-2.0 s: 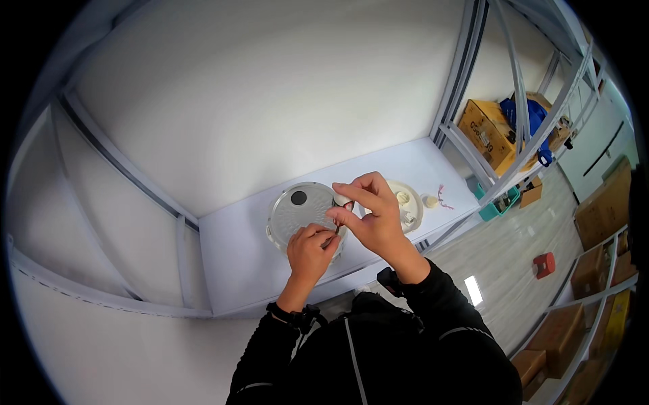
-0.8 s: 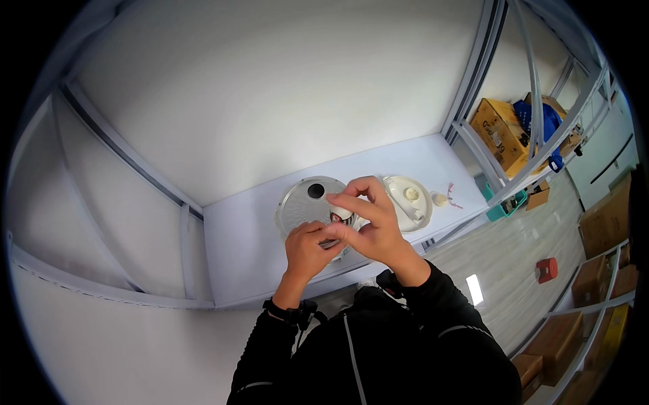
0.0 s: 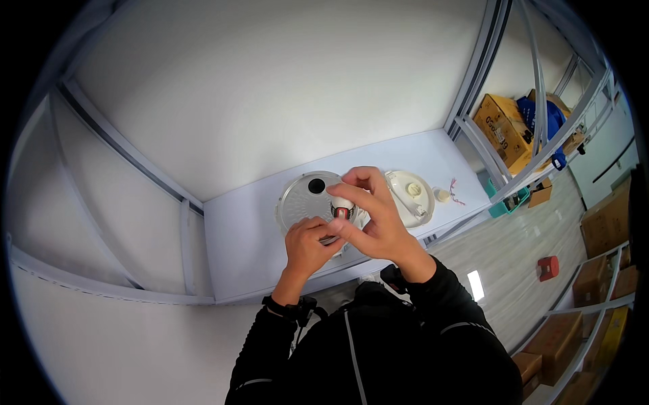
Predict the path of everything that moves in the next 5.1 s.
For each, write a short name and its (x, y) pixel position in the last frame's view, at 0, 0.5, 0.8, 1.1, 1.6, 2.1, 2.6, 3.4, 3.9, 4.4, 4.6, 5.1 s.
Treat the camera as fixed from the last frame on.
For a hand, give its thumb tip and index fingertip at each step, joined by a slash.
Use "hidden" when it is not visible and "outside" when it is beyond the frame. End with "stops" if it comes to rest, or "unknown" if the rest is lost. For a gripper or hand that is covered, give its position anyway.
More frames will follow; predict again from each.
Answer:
red, black and white screwdriver: (342, 211) (346, 207) (340, 203) (342, 199) (346, 197) (365, 181) (374, 176) (330, 204) (326, 208) stops
round white appliance lid with metal plate: (314, 207) (314, 207) (315, 205) (315, 206) (314, 207) (316, 207) (316, 207) (300, 211) stops
left hand: (341, 237)/(334, 235) (341, 237)/(334, 236) (342, 237)/(334, 236) (341, 237)/(334, 236) (340, 237)/(333, 238) (338, 240)/(334, 228) (349, 236)/(348, 225) (319, 247)/(313, 237) (326, 242)/(321, 239) stops
right hand: (339, 213)/(333, 181) (342, 213)/(337, 173) (341, 211)/(337, 167) (342, 208)/(338, 168) (345, 204)/(346, 166) (363, 187)/(371, 153) (375, 178)/(389, 145) (333, 207)/(336, 172) (326, 216)/(326, 182) (325, 218)/(327, 184) stops

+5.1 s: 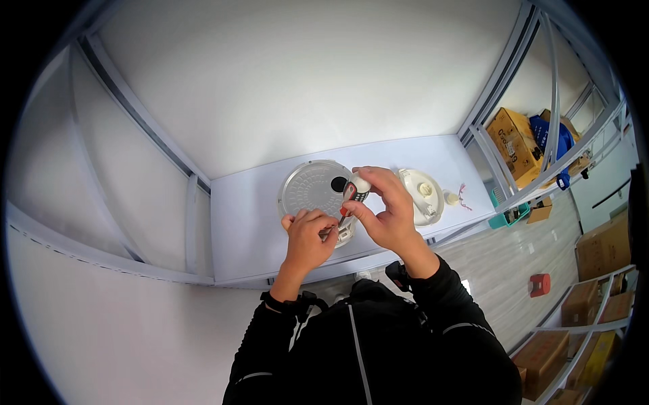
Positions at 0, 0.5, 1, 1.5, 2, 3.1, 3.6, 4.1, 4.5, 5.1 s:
red, black and white screwdriver: (353, 196) (354, 195) (354, 195) (351, 201) (350, 199) (354, 209) (354, 200) (353, 203) (348, 203) (345, 210)
left hand: (335, 229)/(334, 228) (334, 230)/(334, 227) (333, 230)/(334, 228) (334, 229)/(333, 228) (333, 230)/(333, 229) (333, 239)/(337, 222) (336, 243)/(337, 222) stops
right hand: (345, 205)/(358, 170) (347, 206)/(359, 171) (348, 205)/(361, 172) (350, 203)/(348, 176) (350, 201)/(343, 173) (350, 212)/(346, 184) (356, 201)/(351, 175) (354, 205)/(347, 175) (346, 209)/(340, 179) (344, 210)/(337, 191)

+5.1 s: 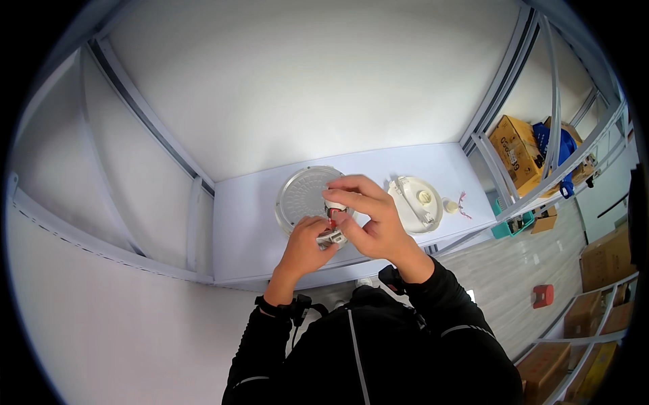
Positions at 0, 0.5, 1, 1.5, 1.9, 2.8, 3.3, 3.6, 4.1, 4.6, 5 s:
red, black and white screwdriver: (336, 213) (342, 205) (339, 199) (342, 198) (347, 197) (379, 190) (387, 191) (392, 191) (380, 191) (367, 195) (374, 197)
round white appliance lid with metal plate: (314, 201) (316, 200) (316, 201) (316, 201) (315, 200) (317, 202) (315, 202) (315, 203) (329, 203) (324, 202) (323, 201)
left hand: (336, 244)/(335, 227) (336, 244)/(333, 230) (335, 241)/(333, 229) (333, 235)/(332, 229) (335, 234)/(331, 229) (325, 228)/(326, 221) (351, 228)/(345, 211) (350, 223)/(350, 215) (327, 238)/(336, 234) (328, 241)/(330, 230) (351, 233)/(352, 221)
right hand: (335, 213)/(328, 194) (340, 206)/(333, 182) (335, 211)/(332, 168) (336, 210)/(338, 163) (341, 210)/(343, 165) (373, 197)/(394, 156) (383, 196)/(403, 158) (388, 196)/(409, 159) (376, 197)/(394, 157) (362, 203)/(378, 160) (368, 203)/(386, 163)

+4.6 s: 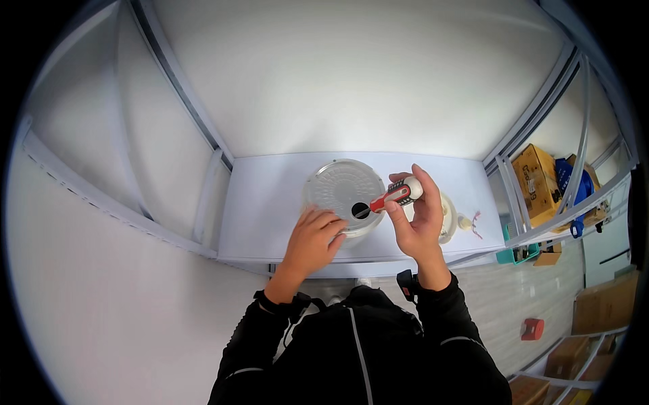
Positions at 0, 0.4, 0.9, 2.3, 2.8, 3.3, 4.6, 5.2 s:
red, black and white screwdriver: (392, 196) (399, 200) (404, 198) (367, 216) (365, 211) (364, 212) (359, 206) (354, 212)
left hand: (341, 236)/(345, 225) (365, 231)/(369, 220) (343, 239)/(354, 236) (350, 241)/(346, 235) stops
right hand: (385, 204)/(409, 164) (392, 205)/(417, 168) (395, 205)/(419, 168) (354, 223)/(362, 189) (358, 220)/(365, 179) (365, 213)/(365, 185) (358, 211)/(358, 179) (355, 219)/(350, 190)

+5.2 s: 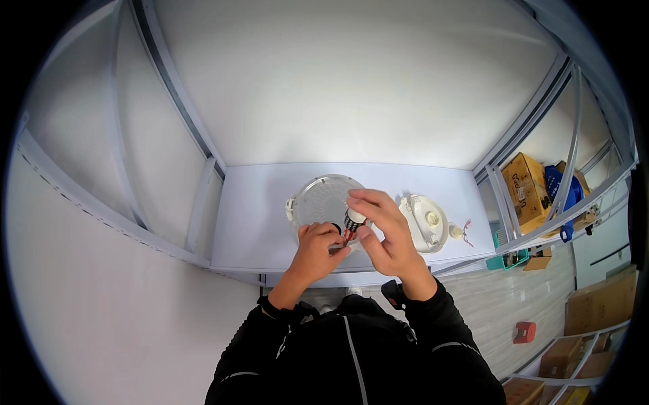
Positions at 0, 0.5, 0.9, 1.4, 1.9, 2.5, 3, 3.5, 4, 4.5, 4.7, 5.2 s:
red, black and white screwdriver: (353, 224) (357, 227) (361, 221) (365, 221) (362, 219) (368, 213) (369, 213) (367, 218) (364, 220) stops
right hand: (353, 230)/(350, 202) (355, 232)/(355, 202) (362, 229)/(359, 198) (356, 230)/(361, 189) (350, 234)/(362, 188) (360, 226)/(372, 187) (361, 225)/(378, 182) (359, 230)/(370, 191) (356, 231)/(368, 191) (357, 226)/(368, 190) (352, 233)/(362, 198) (357, 233)/(362, 201)

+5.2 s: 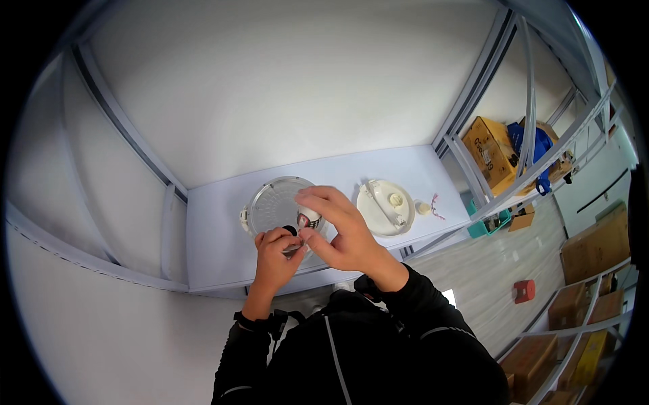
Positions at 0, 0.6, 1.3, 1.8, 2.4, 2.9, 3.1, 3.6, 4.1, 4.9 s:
red, black and white screwdriver: (306, 221) (304, 222) (300, 220) (302, 215) (307, 216) (306, 213) (304, 216) (299, 218) (316, 198) (326, 200)
left hand: (304, 249)/(298, 245) (303, 249)/(297, 244) (301, 247)/(299, 239) (304, 250)/(300, 240) (307, 249)/(298, 242) (307, 250)/(298, 242) (308, 249)/(300, 240) (310, 247)/(301, 240) (309, 244)/(301, 240) (309, 250)/(311, 237)
right hand: (304, 231)/(299, 199) (306, 230)/(294, 198) (297, 230)/(287, 197) (300, 230)/(289, 192) (302, 224)/(294, 192) (304, 220)/(297, 189) (308, 224)/(297, 192) (300, 225)/(291, 192) (313, 206)/(317, 172) (326, 204)/(334, 172)

